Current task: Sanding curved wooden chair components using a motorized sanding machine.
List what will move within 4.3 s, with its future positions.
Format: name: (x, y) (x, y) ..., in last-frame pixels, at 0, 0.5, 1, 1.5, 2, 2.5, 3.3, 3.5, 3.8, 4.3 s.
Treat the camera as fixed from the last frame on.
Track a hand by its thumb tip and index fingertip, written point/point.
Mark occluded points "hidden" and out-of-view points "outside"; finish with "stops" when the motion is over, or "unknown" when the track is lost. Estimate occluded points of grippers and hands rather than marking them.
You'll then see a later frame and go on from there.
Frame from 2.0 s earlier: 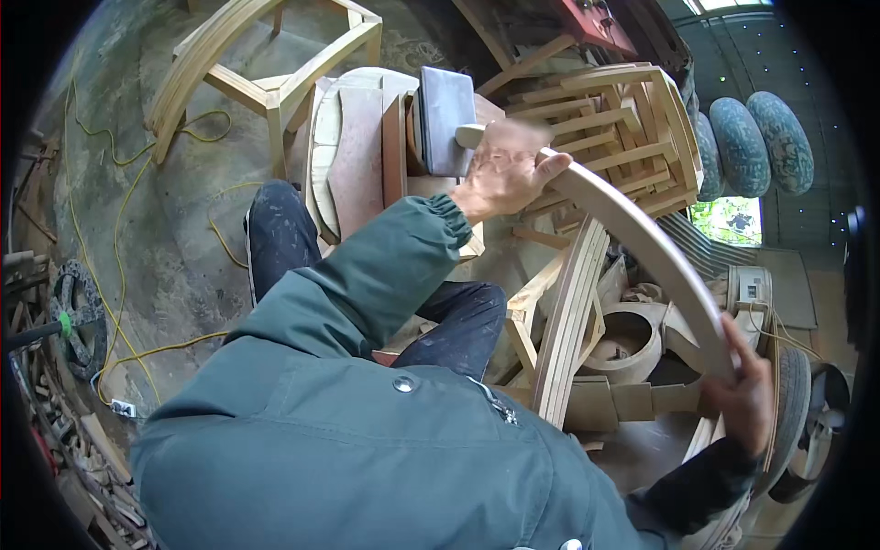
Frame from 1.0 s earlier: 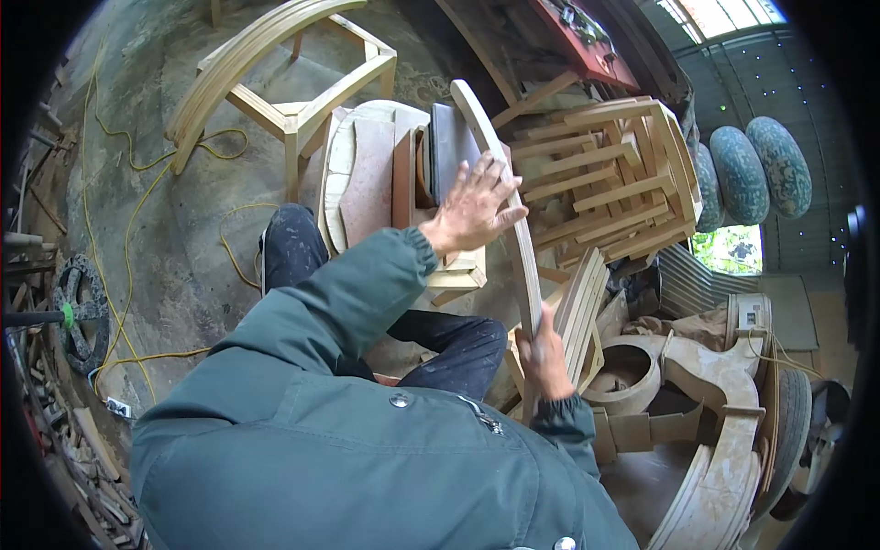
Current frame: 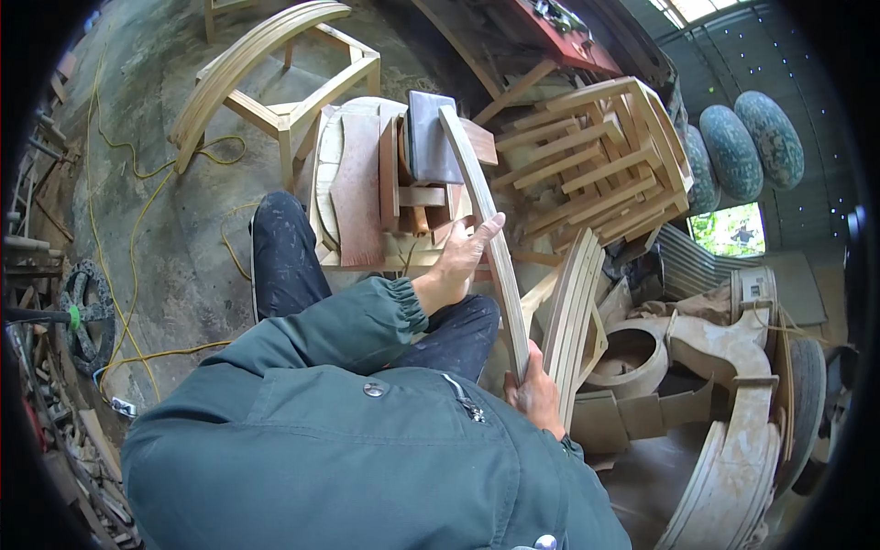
curved wooden chair rail: (492, 241) (500, 253) (500, 249) (502, 181) (499, 185) (533, 249) (482, 143) (533, 218) (561, 288) (460, 121)
left hand: (496, 216)/(493, 225) (482, 213)/(497, 230) (486, 215)/(454, 184) (486, 149)/(472, 123) (499, 157)/(483, 148) (532, 247)/(520, 216) (444, 191)/(438, 175) (480, 218)/(476, 200) (503, 256)/(500, 244) (492, 179)/(488, 191)
right hand: (513, 377)/(531, 339) (487, 401)/(503, 380) (574, 371)/(570, 359) (549, 236)/(555, 232) (535, 235)/(553, 215) (582, 345)/(603, 322) (493, 171)/(497, 151) (554, 274)/(561, 256) (570, 344)/(582, 336) (460, 131)/(457, 112)

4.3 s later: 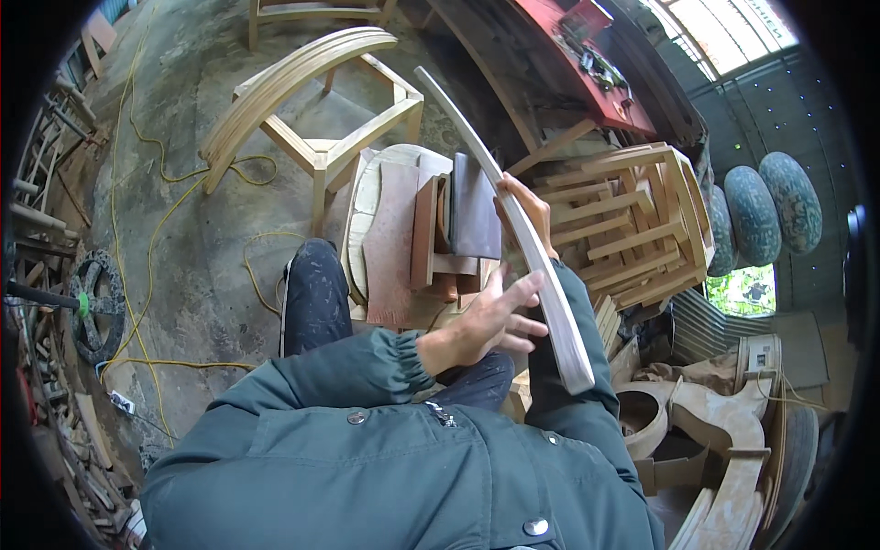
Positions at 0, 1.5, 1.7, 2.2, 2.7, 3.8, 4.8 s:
curved wooden chair rail: (503, 192) (547, 297) (533, 265) (503, 194) (540, 302) (495, 172) (512, 228)
left hand: (534, 275)/(524, 274) (528, 315)/(520, 310) (496, 300)/(493, 298) (455, 284)/(460, 284) (492, 335)/(496, 333) (404, 283)/(412, 282) (405, 310)/(409, 310)
right hand: (502, 201)/(502, 183) (522, 450)/(556, 407) (528, 394)/(562, 348) (489, 212)/(514, 175) (512, 442)/(546, 411) (489, 167)/(492, 155) (529, 317)/(546, 282)

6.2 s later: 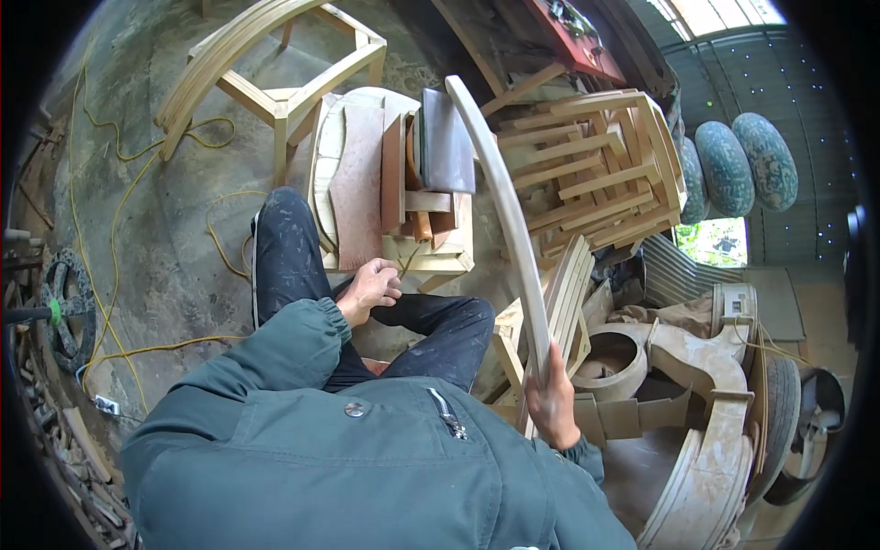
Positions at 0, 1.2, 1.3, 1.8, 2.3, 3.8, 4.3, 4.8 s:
curved wooden chair rail: (512, 220) (483, 232) (487, 239) (479, 153) (450, 81) (518, 175) (502, 208) (468, 118)
left hand: (394, 270)/(395, 268) (420, 268)/(423, 270) (473, 275)/(477, 280) (462, 253)/(464, 254) (419, 244)/(423, 241) (506, 140)/(508, 155) (491, 230)/(501, 240) (408, 204)/(419, 205)
right hand: (540, 381)/(552, 338) (530, 404)/(538, 362) (529, 410)/(539, 367) (540, 299)/(521, 250) (484, 142)/(469, 107) (488, 319)/(508, 278) (524, 299)/(543, 273) (479, 170)/(492, 143)

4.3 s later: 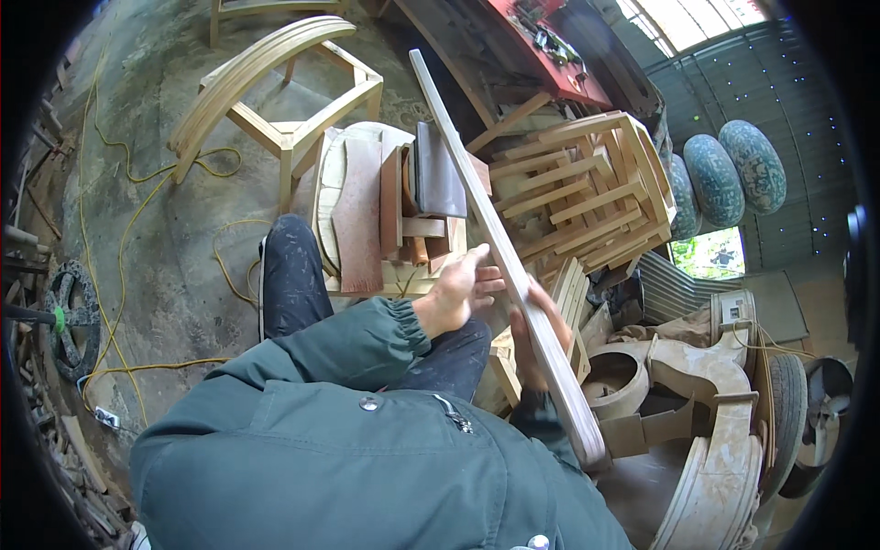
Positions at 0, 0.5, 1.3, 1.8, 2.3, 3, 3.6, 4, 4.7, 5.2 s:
curved wooden chair rail: (492, 227) (461, 148) (610, 322) (523, 244) (500, 278) (480, 200) (464, 155) (504, 272) (483, 207) (478, 212)
left hand: (484, 250)/(495, 259) (408, 227)/(419, 228) (626, 355)/(653, 334) (543, 254)/(528, 233) (528, 283)/(502, 245) (478, 232)/(462, 195) (416, 242)/(411, 213) (487, 253)/(453, 223) (506, 262)/(489, 247) (497, 287)/(484, 270)
right hand: (515, 309)/(532, 284) (473, 195)/(483, 170) (690, 473)/(721, 424) (503, 414)/(512, 404) (495, 465)/(504, 454) (482, 283)/(488, 268) (458, 190)/(472, 167) (500, 441)/(521, 410) (496, 383)/(519, 354) (501, 378)/(520, 351)

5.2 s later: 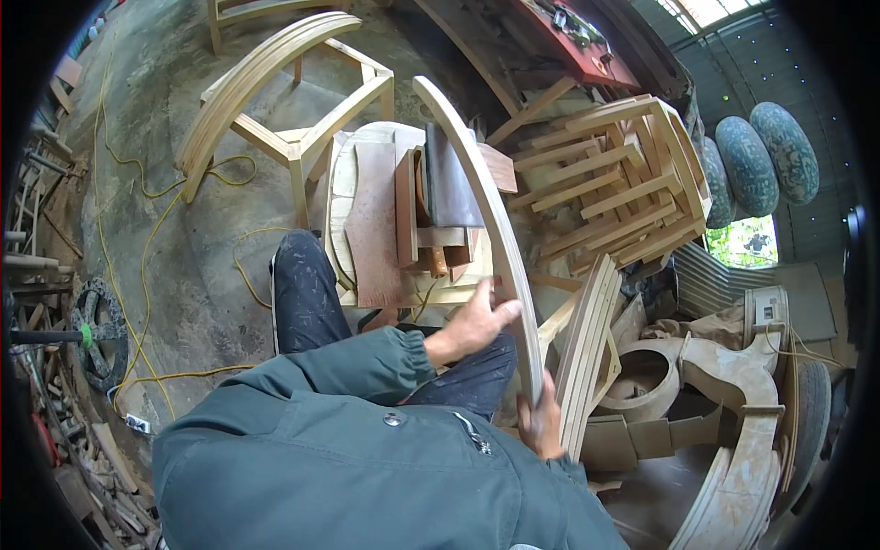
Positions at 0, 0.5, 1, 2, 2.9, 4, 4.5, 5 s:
curved wooden chair rail: (498, 220) (461, 118) (505, 244) (551, 330) (533, 249) (485, 159) (448, 123) (486, 236)
left hand: (518, 304)/(506, 283) (448, 279)/(447, 267) (482, 248)/(481, 250) (548, 305)/(544, 291) (533, 290)/(513, 275) (504, 268)/(502, 264) (463, 232)/(469, 232) (507, 269)/(501, 271)
right hand: (523, 395)/(544, 368) (489, 156)/(487, 144) (551, 375)/(560, 339) (555, 503)/(575, 482) (542, 441)/(539, 436) (496, 338)/(521, 293) (470, 278)/(495, 236) (512, 438)/(532, 389)

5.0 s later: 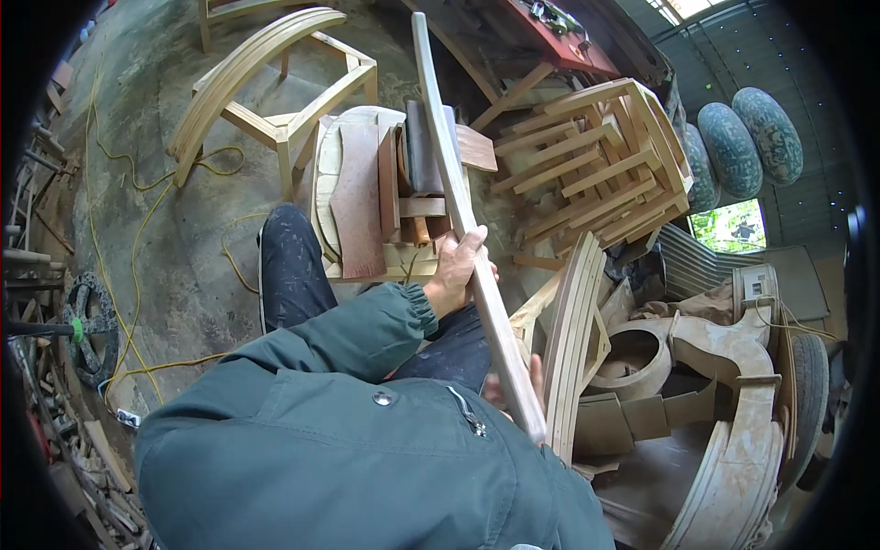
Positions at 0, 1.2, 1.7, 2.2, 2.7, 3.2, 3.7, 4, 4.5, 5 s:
curved wooden chair rail: (458, 199) (461, 173) (527, 293) (528, 236) (457, 119) (484, 188) (551, 292) (523, 210) (439, 103) (475, 165)
left hand: (480, 229)/(475, 233) (461, 210)/(457, 156) (526, 286)/(531, 277) (536, 242)/(540, 235) (469, 147)/(468, 108) (470, 194)/(483, 170) (537, 290)/(547, 277) (497, 201)/(508, 181) (465, 182)/(466, 141) (462, 189)/(464, 191)
right hand: (499, 401)/(516, 352) (515, 283)/(519, 258) (675, 503)/(695, 472) (728, 458)/(743, 430) (505, 151)/(514, 134) (604, 321)/(597, 302) (725, 450)/(723, 432) (706, 350)/(697, 337) (476, 145)/(489, 132) (559, 299)/(573, 276)

